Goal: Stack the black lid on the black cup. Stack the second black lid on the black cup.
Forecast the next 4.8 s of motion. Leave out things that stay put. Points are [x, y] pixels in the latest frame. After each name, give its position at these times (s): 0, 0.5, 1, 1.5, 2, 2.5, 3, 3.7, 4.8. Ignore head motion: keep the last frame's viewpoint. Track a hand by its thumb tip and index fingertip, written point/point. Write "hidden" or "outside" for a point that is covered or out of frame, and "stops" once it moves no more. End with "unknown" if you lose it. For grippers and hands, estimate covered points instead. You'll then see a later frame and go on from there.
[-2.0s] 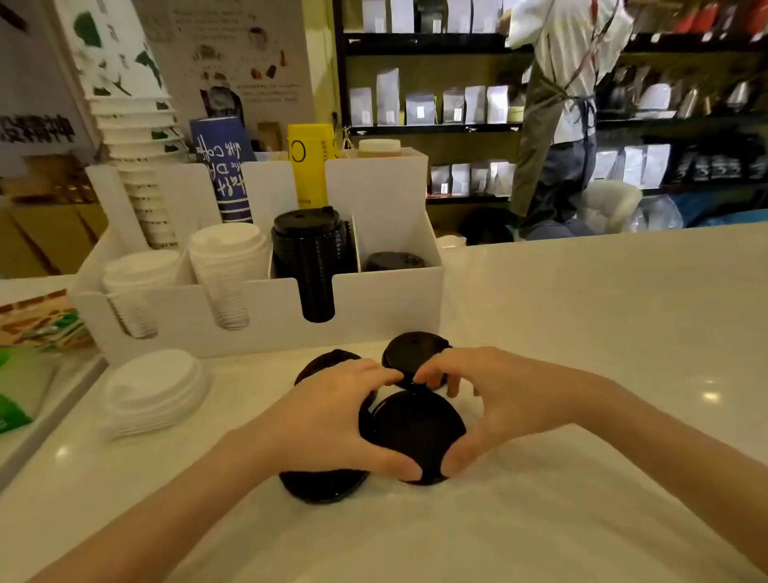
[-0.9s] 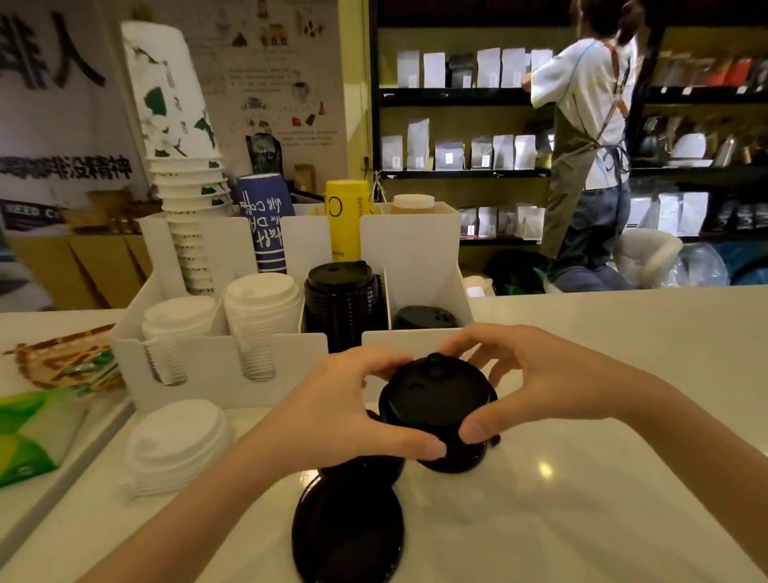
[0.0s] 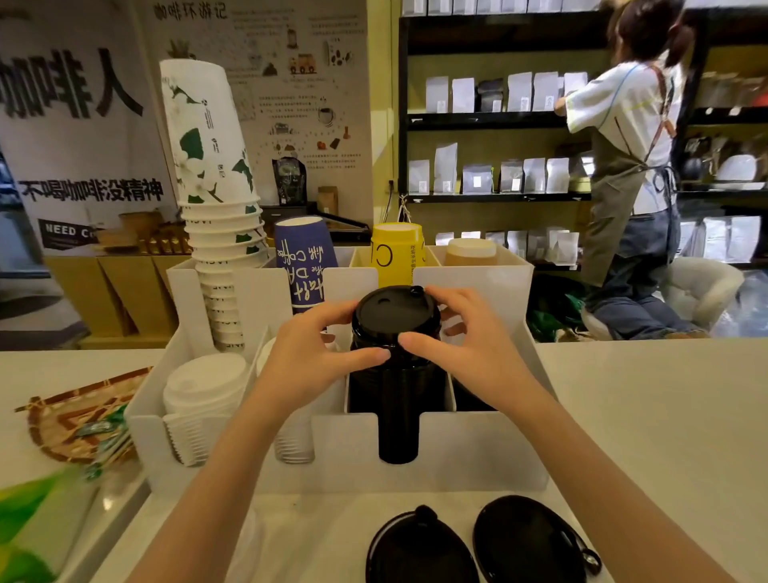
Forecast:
black plastic cup lid: [395, 316] [392, 336] [394, 338] [392, 338] [396, 339] [401, 347] [401, 347] [401, 347] hidden
black plastic cup lid: [529, 545] [529, 545] [529, 545] [529, 545] [529, 545] [529, 545] [532, 559] [547, 504] [392, 314]
left hand: [389, 350]/[381, 294] [401, 359]/[393, 312] [398, 359]/[394, 317] [403, 365]/[397, 321] [426, 363]/[371, 329] [449, 363]/[411, 293] [544, 558]/[521, 491] outside/[558, 465] [411, 341]/[381, 295]
right hand: [400, 330]/[415, 281] [406, 345]/[413, 313] [400, 349]/[419, 314] [412, 347]/[420, 318] [429, 338]/[400, 321] [464, 350]/[454, 316] outside/[538, 510] [564, 562]/[551, 474] [430, 314]/[413, 283]

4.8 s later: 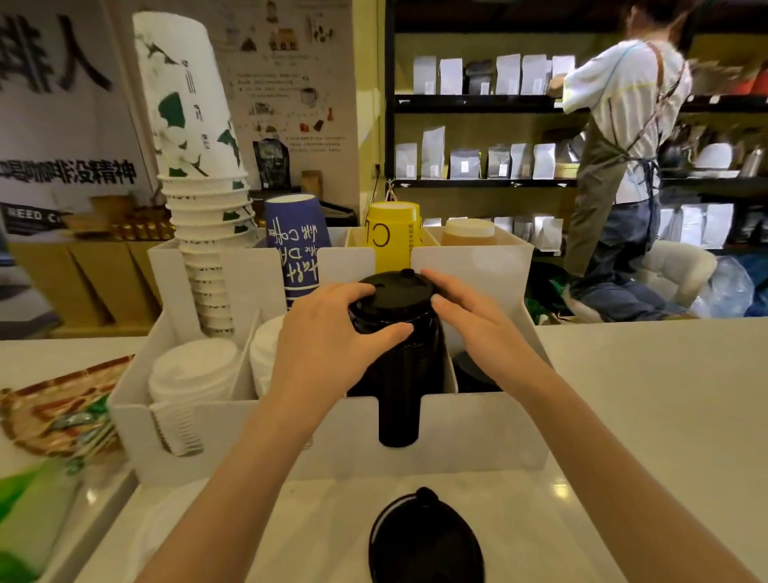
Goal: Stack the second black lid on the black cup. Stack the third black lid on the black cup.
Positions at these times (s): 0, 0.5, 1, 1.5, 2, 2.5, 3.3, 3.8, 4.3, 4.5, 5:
black plastic cup lid: [392, 295] [394, 309] [393, 310] [392, 311] [397, 322] [397, 322] [397, 322] [397, 322] hidden hidden hidden
black plastic cup lid: [426, 547] [426, 547] [426, 547] [426, 547] [426, 547] [426, 549] [432, 512] [429, 416] [400, 293] [395, 299] [394, 309]
left hand: [414, 321]/[380, 275] [416, 329]/[383, 290] [414, 335]/[388, 286] [411, 340]/[385, 284] [422, 330]/[416, 292] [421, 561]/[425, 490] [410, 559]/[431, 446] [424, 476]/[418, 350] [407, 316]/[402, 254] [400, 316]/[398, 276] [392, 317]/[393, 288]
right hand: [431, 294]/[413, 263] [420, 301]/[406, 282] [422, 299]/[418, 275] [416, 306]/[416, 293] [481, 398]/[468, 380] outside/[436, 517] [460, 558]/[448, 462] [462, 463]/[459, 360] [411, 322]/[435, 260] [401, 324]/[421, 275] [389, 332]/[417, 290]

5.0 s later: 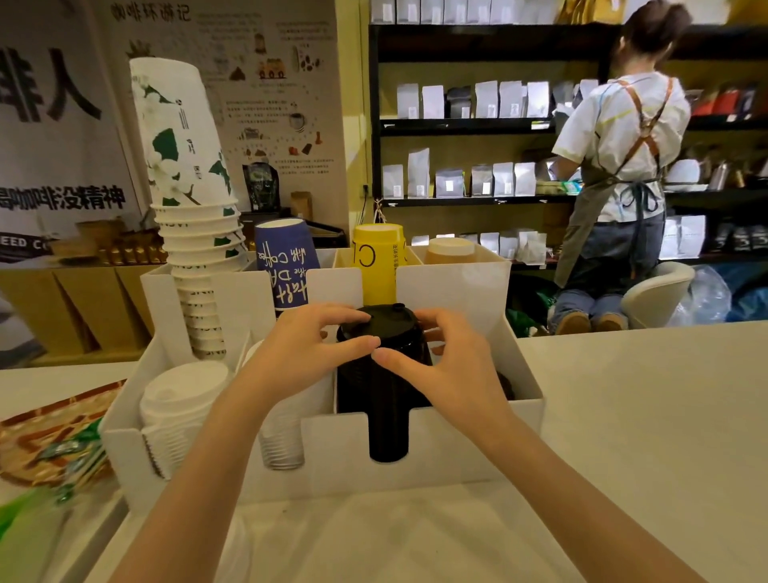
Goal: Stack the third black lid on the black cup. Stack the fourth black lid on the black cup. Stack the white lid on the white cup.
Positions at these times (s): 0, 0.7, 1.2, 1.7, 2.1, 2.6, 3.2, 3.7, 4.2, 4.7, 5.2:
black plastic cup lid: outside outside outside outside [421, 441] [392, 298] [378, 313] [378, 321] stops
small stack of white lids: [232, 554] [232, 554] [232, 554] [232, 554] [232, 554] [232, 554] [232, 554] [232, 554] [232, 554] [232, 554] [180, 575]
left hand: [379, 334]/[379, 306] [400, 364]/[394, 347] outside outside [442, 553]/[420, 404] [383, 322]/[379, 270] [376, 322]/[361, 288] [372, 328]/[365, 299] [371, 332]/[362, 298] [255, 429]/[262, 402] outside/[145, 512]
right hand: [376, 348]/[402, 307] [429, 436]/[422, 393] outside outside [486, 573]/[435, 399] [389, 333]/[420, 266] [377, 337]/[397, 288] [371, 349]/[398, 303] [375, 349]/[398, 304] [333, 395]/[333, 323] outside/[218, 485]

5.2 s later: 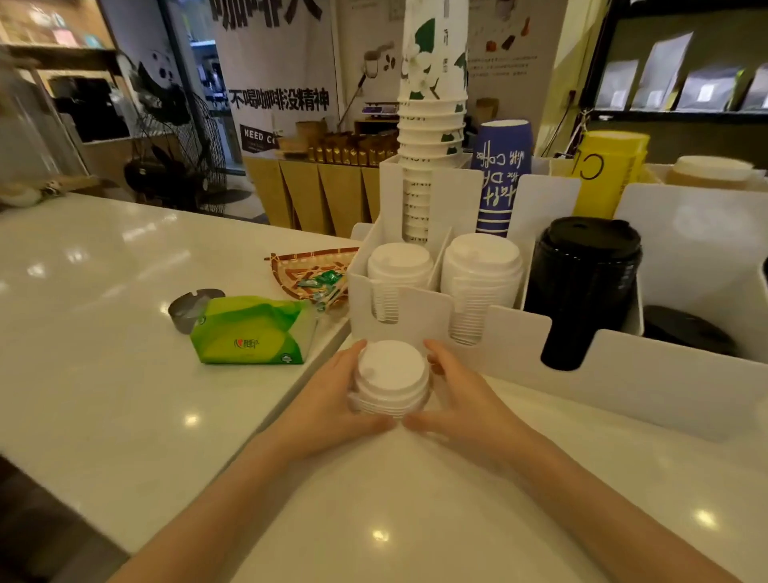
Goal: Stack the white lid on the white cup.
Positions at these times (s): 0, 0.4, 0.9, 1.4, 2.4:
small stack of white lids: [391, 377] [364, 348] [381, 211] [400, 240] [397, 251]
left hand: [401, 426]/[370, 334] [380, 392]/[371, 316] [401, 242]/[373, 181] [417, 261]/[380, 221] [401, 276]/[394, 233]
right hand: [395, 421]/[418, 334] [361, 393]/[394, 309] [405, 190]/[407, 187] [414, 223]/[412, 218] [408, 228]/[407, 227]

